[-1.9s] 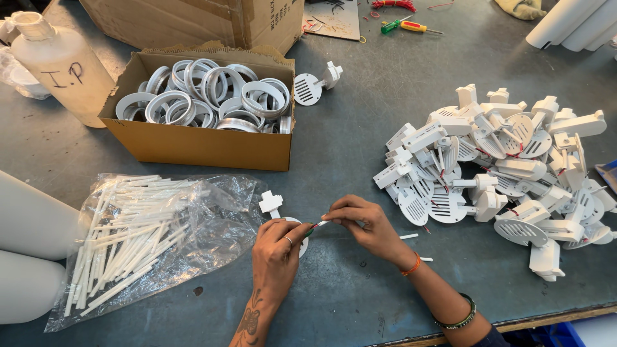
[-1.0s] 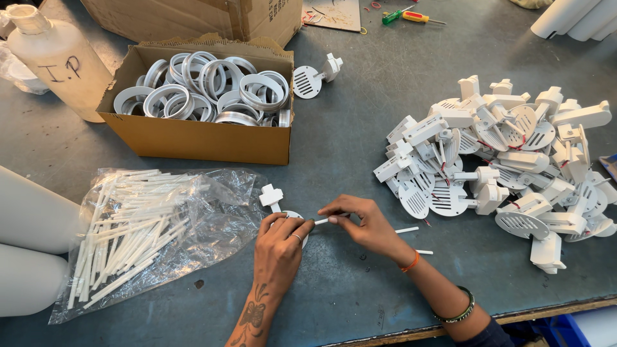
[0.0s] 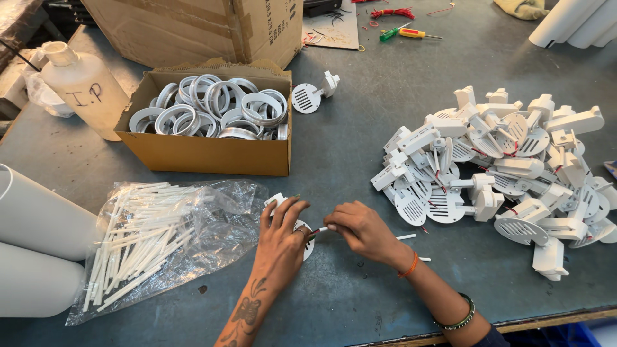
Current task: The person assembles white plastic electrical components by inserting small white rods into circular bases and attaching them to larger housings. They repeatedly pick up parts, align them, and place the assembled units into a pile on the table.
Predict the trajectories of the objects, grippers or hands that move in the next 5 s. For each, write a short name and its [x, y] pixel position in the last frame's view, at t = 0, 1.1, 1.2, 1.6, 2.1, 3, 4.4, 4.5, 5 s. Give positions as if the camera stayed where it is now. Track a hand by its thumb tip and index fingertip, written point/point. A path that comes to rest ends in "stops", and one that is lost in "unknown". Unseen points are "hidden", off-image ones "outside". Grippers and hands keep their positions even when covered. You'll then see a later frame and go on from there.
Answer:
white vented disc with adapter: [296, 233] [300, 238] [298, 240] [298, 241] [299, 241] [298, 244] [298, 246] [297, 245] [304, 254]
thin white sleeve rod: [327, 228] [323, 232] [326, 230] [310, 239] [311, 237] [313, 237] [312, 241] [316, 237] [325, 249]
left hand: [309, 235]/[305, 235] [301, 232]/[277, 217] [299, 234]/[274, 218] [297, 236]/[270, 221] [295, 234]/[269, 223] [285, 235]/[270, 232] [284, 237]/[269, 232] [282, 236]/[267, 231] [306, 252]/[284, 223]
right hand: [332, 228]/[328, 225] [327, 235]/[324, 230] [324, 239]/[322, 230] [313, 243]/[313, 238] [315, 241]/[313, 234] [313, 243]/[316, 232] [313, 246]/[313, 236] [315, 251]/[312, 227] [310, 259]/[307, 240]

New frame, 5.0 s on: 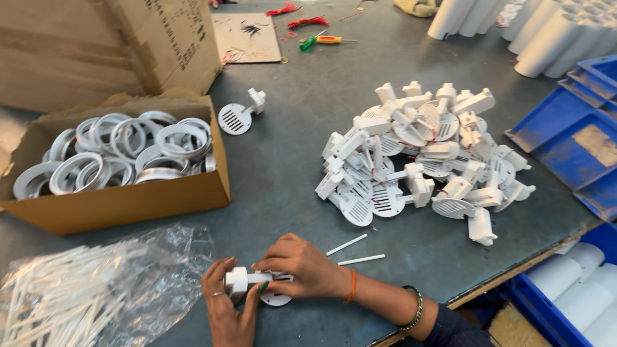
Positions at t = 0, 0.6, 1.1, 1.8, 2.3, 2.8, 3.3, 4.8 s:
white vented disc with adapter: [262, 283] [410, 135] [378, 129] stops
white vented disc with adapter: [241, 115] [241, 115] [241, 115] [243, 123] [259, 242] outside [191, 346] [207, 344]
thin white sleeve rod: [346, 245] [346, 245] [346, 245] [346, 245] [346, 245] [346, 245] [287, 244] [256, 281]
left hand: [261, 283]/[232, 259] [239, 275]/[225, 260] [258, 277]/[239, 260] [270, 270]/[256, 254] [230, 281]/[217, 257] outside/[186, 326] [224, 340]/[231, 311] [219, 344]/[214, 335]
right hand: [266, 291]/[258, 272] [409, 145]/[421, 137] [308, 138]/[308, 122] [252, 118]/[244, 112] [273, 226]/[256, 224] [327, 242]/[319, 239] [297, 256]/[286, 250] [256, 282]/[250, 275]

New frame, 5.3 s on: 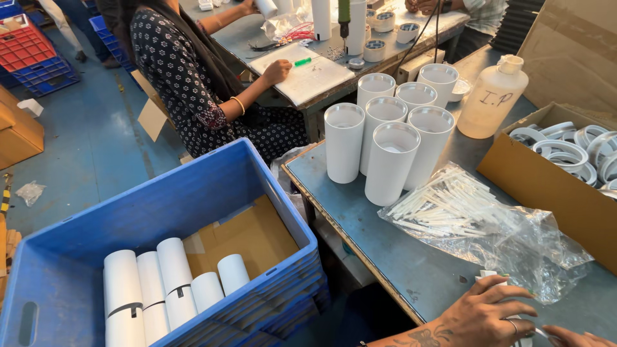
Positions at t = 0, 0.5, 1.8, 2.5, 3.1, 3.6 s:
white vented disc with adapter: [503, 307] [499, 320] [498, 314] stops
thin white sleeve rod: [543, 334] [526, 337] [507, 334] stops
left hand: [525, 337]/[528, 333] [493, 327]/[514, 302] [497, 332]/[506, 297] [495, 334]/[505, 296] [494, 330]/[502, 295] [493, 329]/[499, 292]
right hand: [543, 321]/[546, 310] outside/[542, 333] [511, 338]/[517, 333] [511, 339]/[515, 331] [510, 334]/[521, 334] [505, 338]/[515, 331]

